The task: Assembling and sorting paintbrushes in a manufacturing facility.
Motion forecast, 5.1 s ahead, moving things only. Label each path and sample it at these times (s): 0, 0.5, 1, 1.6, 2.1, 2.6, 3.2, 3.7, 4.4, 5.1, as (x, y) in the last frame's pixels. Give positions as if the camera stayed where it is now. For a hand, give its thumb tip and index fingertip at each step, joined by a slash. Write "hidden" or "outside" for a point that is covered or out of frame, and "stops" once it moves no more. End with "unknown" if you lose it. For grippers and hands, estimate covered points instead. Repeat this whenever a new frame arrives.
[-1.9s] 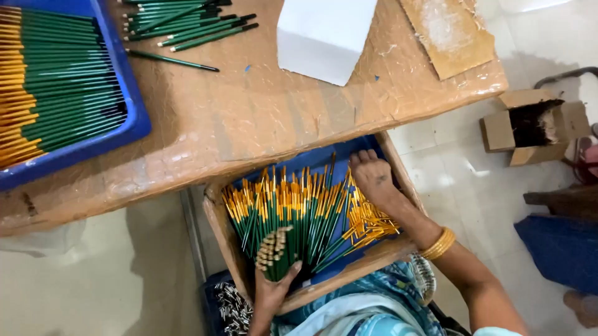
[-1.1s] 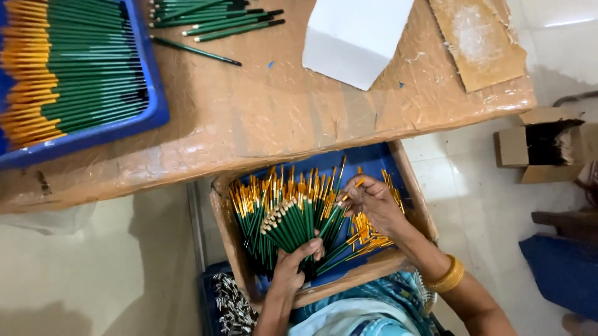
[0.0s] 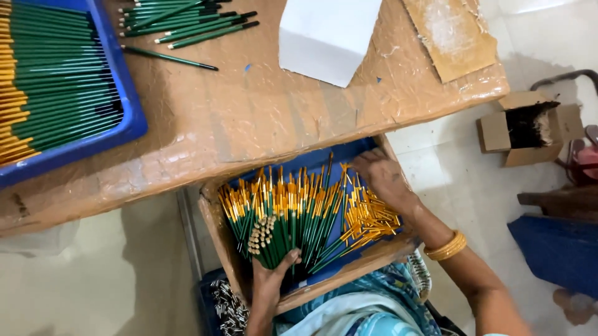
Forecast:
bundle of green brush handles: (269, 243) (291, 230) (328, 254) (284, 233) (296, 238) (283, 247) (280, 231) (308, 255) (286, 229) (319, 259)
gold brush tip: (348, 166) (344, 194) (341, 200) hidden hidden hidden hidden hidden hidden hidden
gold brush tip: hidden hidden hidden (346, 176) (343, 201) hidden hidden hidden hidden hidden
left hand: (294, 250)/(285, 238) (317, 244)/(315, 235) (326, 256)/(319, 239) (310, 244)/(306, 229) (322, 247)/(310, 227) (303, 258)/(298, 258) (308, 244)/(306, 235) (307, 261)/(298, 240) (315, 241)/(312, 232) (314, 259)/(307, 245)
right hand: (361, 175)/(352, 166) (351, 185)/(346, 189) (340, 198)/(342, 205) (344, 182)/(343, 182) (338, 207)/(337, 209) (357, 176)/(354, 169) (338, 190)/(334, 193) (341, 202)/(343, 206) (348, 186)/(344, 189) (345, 205)/(347, 211)

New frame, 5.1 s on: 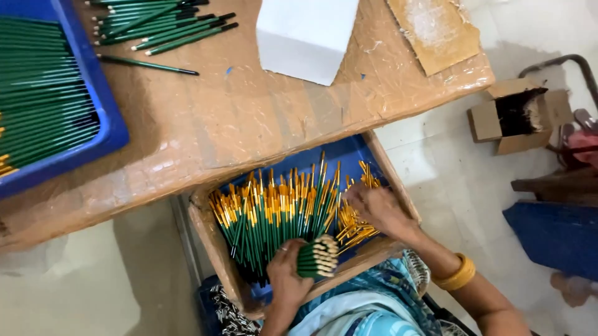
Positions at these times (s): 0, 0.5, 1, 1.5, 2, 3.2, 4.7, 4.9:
bundle of green brush handles: (317, 259) (278, 243) (281, 230) (287, 222) (301, 242) (310, 254) (275, 251) (276, 239)
gold brush tip: hidden hidden (336, 157) (341, 179) (335, 193) hidden hidden hidden
left hand: (312, 258)/(305, 245) (303, 252)/(296, 248) (310, 238)/(306, 228) (311, 235)/(312, 226) (314, 247)/(306, 234) (305, 263)/(299, 243) (298, 258)/(291, 254) (304, 248)/(301, 238)
right hand: (341, 204)/(343, 209) (363, 166)/(356, 162) (351, 164)/(344, 157) (339, 179)/(337, 180) (331, 196)/(332, 200) (322, 207)/(323, 211) (354, 172)/(351, 163) (336, 185)/(334, 186)

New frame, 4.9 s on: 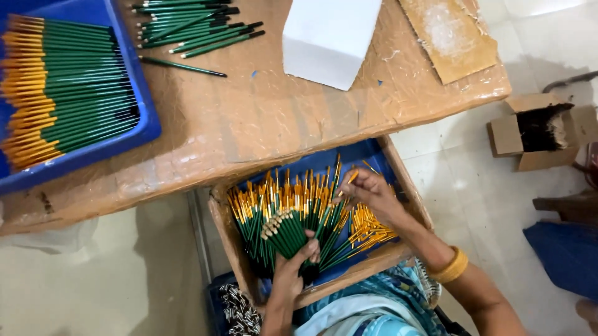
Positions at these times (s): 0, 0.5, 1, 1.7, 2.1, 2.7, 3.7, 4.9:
bundle of green brush handles: (287, 235) (308, 248) (283, 255) (295, 228) (323, 249) (289, 235) (316, 250) (301, 241)
gold brush tip: (349, 181) (345, 198) hidden hidden hidden hidden hidden hidden
left hand: (314, 244)/(311, 235) (323, 245)/(319, 241) (303, 262)/(297, 254) (319, 240)/(318, 232) (328, 252)/(321, 237) (314, 244)/(310, 235) (310, 258)/(305, 239) (323, 241)/(317, 235)
right hand: (347, 185)/(345, 186) (340, 206)/(341, 208) (369, 179)/(365, 172) (351, 188)/(348, 190) (344, 203)/(344, 207) (349, 183)/(347, 187) (363, 200)/(365, 198) (336, 203)/(336, 206)

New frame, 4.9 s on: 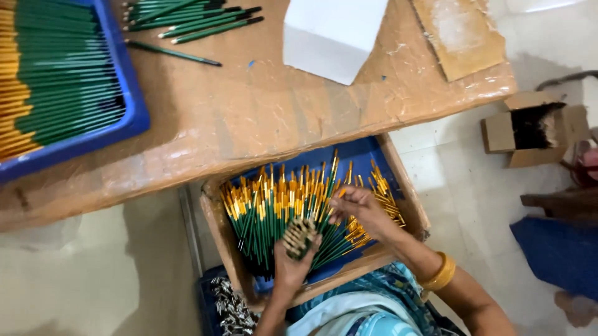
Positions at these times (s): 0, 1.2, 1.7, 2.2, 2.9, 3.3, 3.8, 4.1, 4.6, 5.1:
bundle of green brush handles: (298, 239) (285, 226) (293, 231) (333, 234) (283, 243) (277, 248) (285, 246) (280, 240) (278, 240) (277, 233)
green paintbrush with gold tip: hidden hidden hidden hidden (311, 231) (317, 206) (303, 160) stops
gold brush tip: hidden (350, 179) (335, 197) hidden hidden hidden hidden hidden hidden hidden
left hand: (320, 240)/(314, 233) (312, 237)/(312, 229) (315, 234)/(314, 229) (333, 247)/(327, 227) (304, 253)/(302, 253) (299, 256)/(297, 249) (305, 257)/(304, 249) (300, 247)/(300, 240) (298, 246)/(298, 240) (303, 241)/(298, 230)
right hand: (335, 201)/(334, 205) (352, 177)/(347, 178) (344, 188)/(338, 193) (367, 211)/(359, 198) (360, 203)/(362, 193) (336, 211)/(341, 200) (340, 199)/(326, 188) (348, 178)/(357, 173) (359, 171)/(352, 162) (354, 154)/(357, 149)

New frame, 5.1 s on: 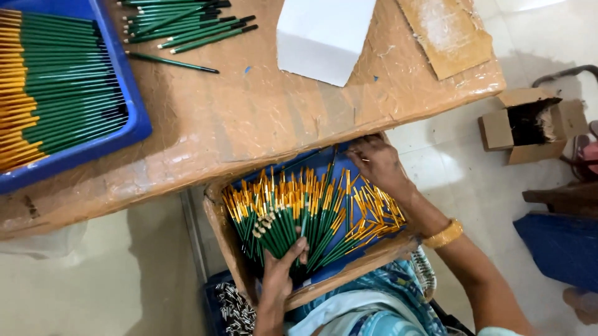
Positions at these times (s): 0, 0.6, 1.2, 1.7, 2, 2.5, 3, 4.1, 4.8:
bundle of green brush handles: (278, 234) (305, 244) (271, 238) (289, 232) (300, 246) (275, 250) (278, 241) (288, 227) (269, 253)
gold brush tip: hidden hidden (343, 163) (340, 199) (337, 202) hidden hidden hidden hidden
left hand: (303, 241)/(299, 231) (312, 252)/(310, 234) (301, 243)/(300, 234) (312, 246)/(315, 239) (317, 249)/(311, 241) (297, 254)/(291, 245) (303, 245)/(297, 233) (313, 240)/(315, 232) (290, 257)/(289, 256)
right hand: (351, 153)/(353, 149) (329, 199)/(331, 207) (337, 171)/(336, 167) (339, 196)/(337, 201) (334, 206)/(334, 211) (348, 156)/(345, 148) (355, 171)/(355, 168) (342, 192)/(339, 197) (342, 153)/(338, 143)

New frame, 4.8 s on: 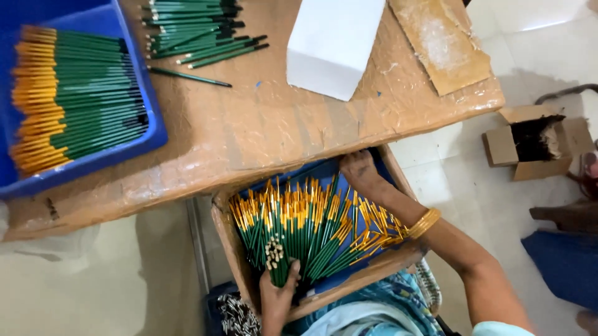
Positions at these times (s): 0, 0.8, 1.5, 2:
bundle of green brush handles: (277, 260) (307, 251) (276, 249) (289, 241)
left hand: (297, 265)/(296, 264) (321, 253)/(316, 242) (302, 253)/(300, 247) (317, 245)/(315, 241)
right hand: (348, 165)/(345, 155) (334, 205)/(335, 208) (350, 161)/(347, 153) (337, 203)/(338, 206)

